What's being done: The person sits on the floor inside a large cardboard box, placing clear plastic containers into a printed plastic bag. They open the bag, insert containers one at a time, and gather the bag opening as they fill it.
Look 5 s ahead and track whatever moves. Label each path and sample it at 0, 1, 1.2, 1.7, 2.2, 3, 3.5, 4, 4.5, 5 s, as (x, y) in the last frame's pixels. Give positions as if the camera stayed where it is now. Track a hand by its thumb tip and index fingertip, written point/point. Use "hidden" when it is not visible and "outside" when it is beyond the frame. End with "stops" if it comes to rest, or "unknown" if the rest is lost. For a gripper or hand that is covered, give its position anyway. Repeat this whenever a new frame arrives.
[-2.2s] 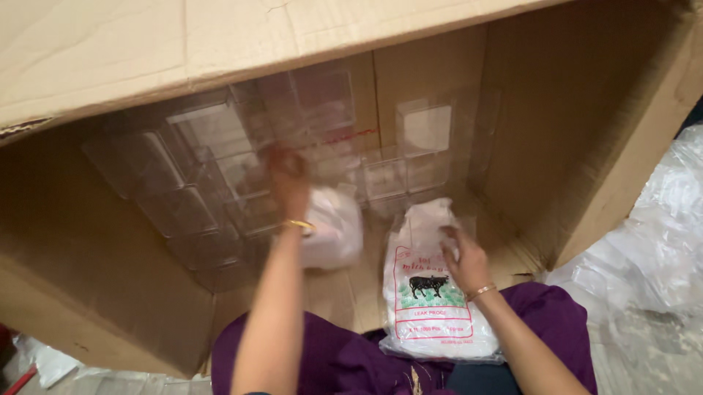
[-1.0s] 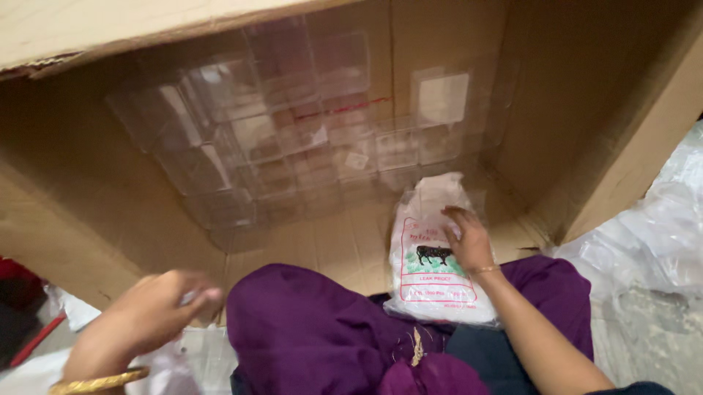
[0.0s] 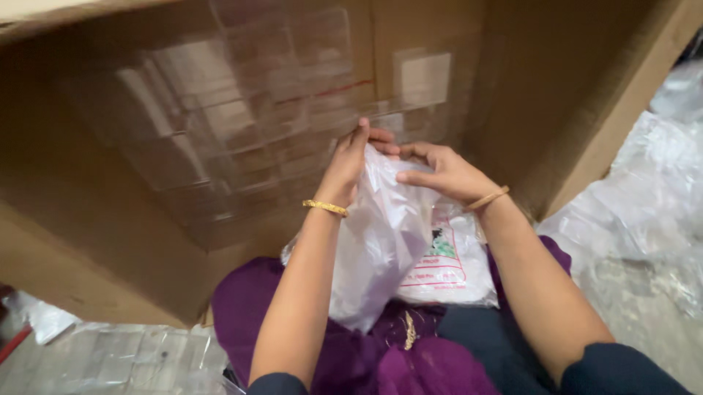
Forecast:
bunch of thin translucent plastic bags: (376, 236) (415, 267) (412, 272) (417, 269) (372, 244) (393, 195) (398, 213) (425, 222) (418, 219) (410, 231)
clear plastic container: (427, 187) (427, 187) (427, 187) (427, 187) (421, 188) (461, 122) (500, 122) (588, 230) (631, 293) (600, 236)
thin translucent plastic bag: hidden hidden hidden (436, 245) (419, 231) (448, 162) (493, 172) (560, 221) (614, 276) (600, 229)
left hand: (364, 117)/(388, 136) (419, 206)/(417, 212) (410, 211)/(414, 215) (411, 196)/(419, 206) (394, 173)/(385, 170) (429, 92)/(429, 89) (473, 82)/(462, 108) (480, 132)/(472, 138) (461, 123)/(463, 131) (459, 146)/(461, 152)
right hand: (404, 171)/(396, 157) (451, 213)/(447, 208) (447, 227)/(439, 229) (458, 207)/(448, 212) (447, 170)/(445, 170) (514, 98)/(484, 93) (557, 104)/(490, 113) (657, 229)/(619, 213) (679, 320)/(662, 311) (583, 235)/(576, 244)

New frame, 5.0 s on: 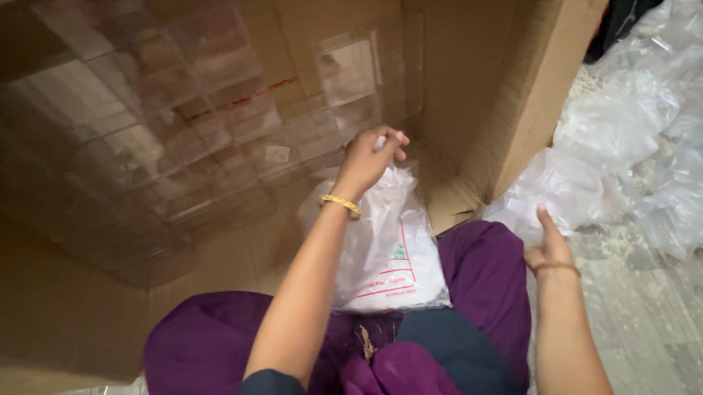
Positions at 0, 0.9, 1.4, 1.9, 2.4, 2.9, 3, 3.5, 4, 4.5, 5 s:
bunch of thin translucent plastic bags: (362, 230) (359, 231) (366, 229) (373, 223) (364, 196) (352, 184) (354, 179) (334, 176) (310, 170) (324, 167) (345, 182)
clear plastic container: (555, 203) (566, 147) hidden hidden hidden hidden hidden hidden hidden hidden hidden
thin translucent plastic bag: (555, 195) (559, 147) hidden hidden hidden hidden hidden hidden hidden hidden hidden
thin translucent plastic bag: hidden hidden hidden hidden hidden hidden hidden (376, 77) (353, 82) (353, 96) (364, 135)
left hand: (398, 136)/(403, 141) (403, 176)/(397, 173) (392, 159)/(394, 158) (385, 131)/(388, 138) (350, 97)/(378, 119) (354, 105)/(360, 105) (357, 106)/(365, 111) (340, 116)/(324, 120) (313, 63)/(314, 70) (312, 56)/(303, 55) (322, 111)/(324, 115)
right hand: (539, 205)/(536, 213) (505, 175)/(508, 177) (471, 129)/(505, 84) (488, 170)/(492, 140) (486, 125)/(502, 88) (401, 115)/(394, 110) (395, 105)/(389, 103) (431, 65)/(426, 62) (378, 76)/(354, 46) (387, 65)/(375, 46) (393, 98)/(397, 99)

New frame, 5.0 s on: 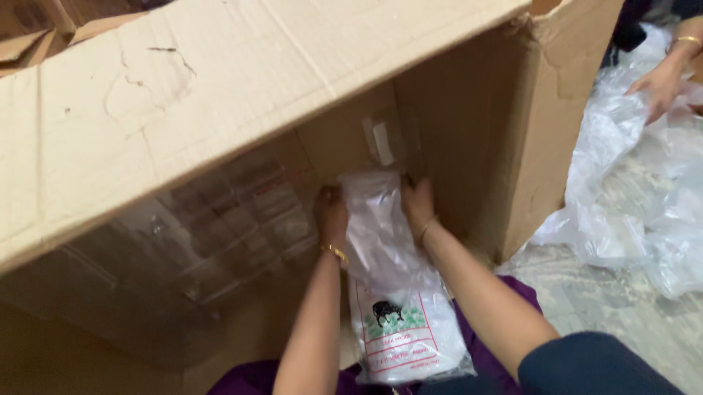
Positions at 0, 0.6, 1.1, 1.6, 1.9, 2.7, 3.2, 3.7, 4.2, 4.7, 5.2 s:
bunch of thin translucent plastic bags: (362, 247) (353, 232) (363, 226) (376, 233) (362, 256) (304, 272) (301, 276) (307, 278) (309, 277) (308, 303) (311, 314)
clear plastic container: (368, 145) (386, 150) (384, 138) (426, 187) (427, 205) (587, 301) (555, 233) (555, 233) hidden hidden hidden
thin translucent plastic bag: (379, 225) (399, 193) (396, 180) (430, 217) (433, 250) (584, 296) (546, 227) stops
clear plastic container: hidden hidden hidden hidden hidden (338, 203) (338, 203) (338, 203) (340, 205) (374, 238) (334, 246)
left hand: (336, 184)/(338, 186) (356, 149)/(356, 153) (357, 132)/(361, 137) (386, 153)/(388, 149) (391, 154)/(386, 175) (344, 214)/(328, 189) (335, 220)/(328, 191) (336, 220)/(333, 189) (337, 216)/(337, 190) (374, 234)/(373, 227) (315, 244)/(323, 244)
right hand: (400, 167)/(404, 166) (410, 112)/(409, 101) (397, 120)/(395, 111) (429, 160)/(405, 166) (441, 167)/(408, 175) (646, 310)/(627, 306) (557, 195)/(545, 192) (476, 238)/(479, 225) (414, 230)/(413, 223) (406, 233)/(401, 217) (403, 239)/(399, 232)

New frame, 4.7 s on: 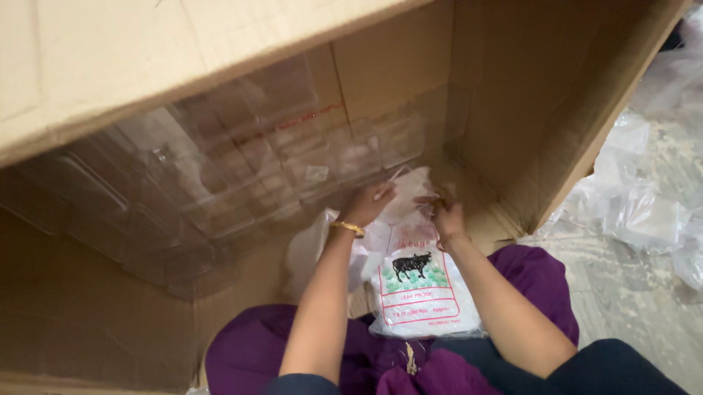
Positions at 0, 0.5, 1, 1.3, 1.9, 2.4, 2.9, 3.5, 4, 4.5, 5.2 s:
bunch of thin translucent plastic bags: (321, 250) (322, 262) (330, 266) (326, 263) (316, 274) (318, 280) (316, 278) (317, 275) (315, 275) (304, 271) (306, 270)
clear plastic container: (398, 192) (354, 196) (341, 198) (336, 201) (348, 210) (347, 219) (349, 222) (352, 220) (357, 222) (375, 219) (382, 219)
left hand: (396, 188)/(395, 181) (333, 191)/(340, 193) (326, 195)/(337, 195) (305, 200)/(317, 197) (329, 213)/(339, 213) (331, 221)/(336, 223) (334, 223)/(339, 226) (341, 222)/(344, 227) (346, 222)/(347, 228) (380, 244)/(348, 197) (387, 247)/(360, 199)
right hand: (430, 191)/(426, 174) (426, 197)/(422, 189) (351, 231)/(355, 188) (367, 223)/(366, 203) (369, 242)/(373, 188) (363, 256)/(363, 189) (366, 260)/(365, 196) (370, 259)/(371, 191) (369, 262)/(376, 192) (372, 248)/(399, 186) (380, 251)/(408, 188)

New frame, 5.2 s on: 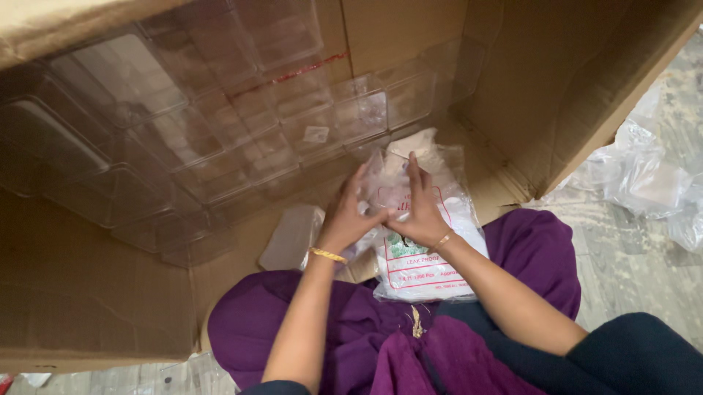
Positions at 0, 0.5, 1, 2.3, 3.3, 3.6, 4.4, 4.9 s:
bunch of thin translucent plastic bags: (308, 236) (299, 242) (323, 245) (330, 233) (381, 205) (377, 217) (376, 235) (387, 242)
clear plastic container: (387, 184) (389, 195) (395, 196) (398, 183) (411, 155) (422, 152) stops
left hand: (390, 213)/(363, 163) (380, 236)/(375, 147) (387, 235)/(381, 158) (382, 206)/(375, 141) (363, 115)/(382, 111) (376, 138)/(381, 129) (371, 173)/(375, 167) (390, 178)/(397, 173)
right hand: (383, 217)/(414, 152) (397, 237)/(397, 155) (401, 238)/(395, 155) (416, 173)/(406, 153) (399, 158)/(393, 143) (403, 163)/(399, 159) (427, 168)/(419, 170) (438, 154)/(431, 157)

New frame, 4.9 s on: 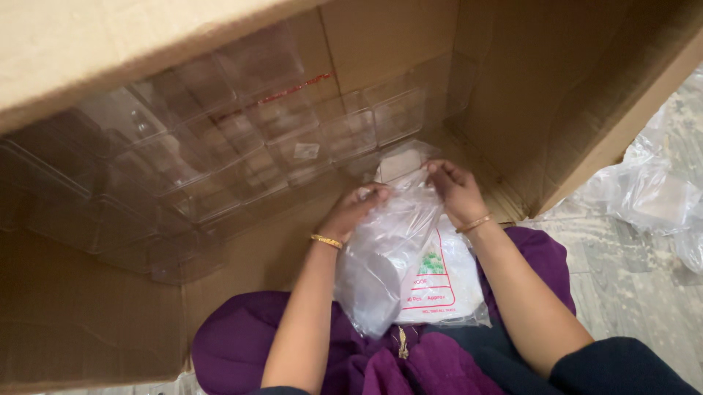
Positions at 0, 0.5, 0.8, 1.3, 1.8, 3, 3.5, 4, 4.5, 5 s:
bunch of thin translucent plastic bags: (379, 258) (383, 261) (381, 252) (369, 246) (380, 251) (395, 234) (393, 216) (391, 218) (386, 231) (293, 196)
clear plastic container: (404, 170) (404, 170) (404, 170) (407, 173) (414, 180) (600, 192) (623, 192) stops
thin translucent plastic bag: hidden (412, 227) (425, 214) (409, 227) (417, 230) (594, 195) (620, 194) stops
thin translucent plastic bag: hidden hidden hidden hidden hidden hidden hidden hidden (416, 182) (393, 156)
left hand: (382, 193)/(390, 187) (378, 190)/(384, 192) (399, 184)/(388, 183) (377, 161)/(383, 172) (380, 156)/(386, 159) (426, 166)/(432, 164) (426, 149)/(426, 146) (409, 149)/(409, 151) (378, 154)/(379, 161) (356, 133)/(362, 106)
right hand: (431, 168)/(424, 170) (441, 194)/(437, 202) (484, 172)/(473, 169) (425, 156)/(418, 153) (423, 147)/(407, 150) (604, 201)/(614, 196) (430, 177)/(426, 167) (439, 161)/(432, 152) (478, 138)/(470, 145) (424, 113)/(415, 109)

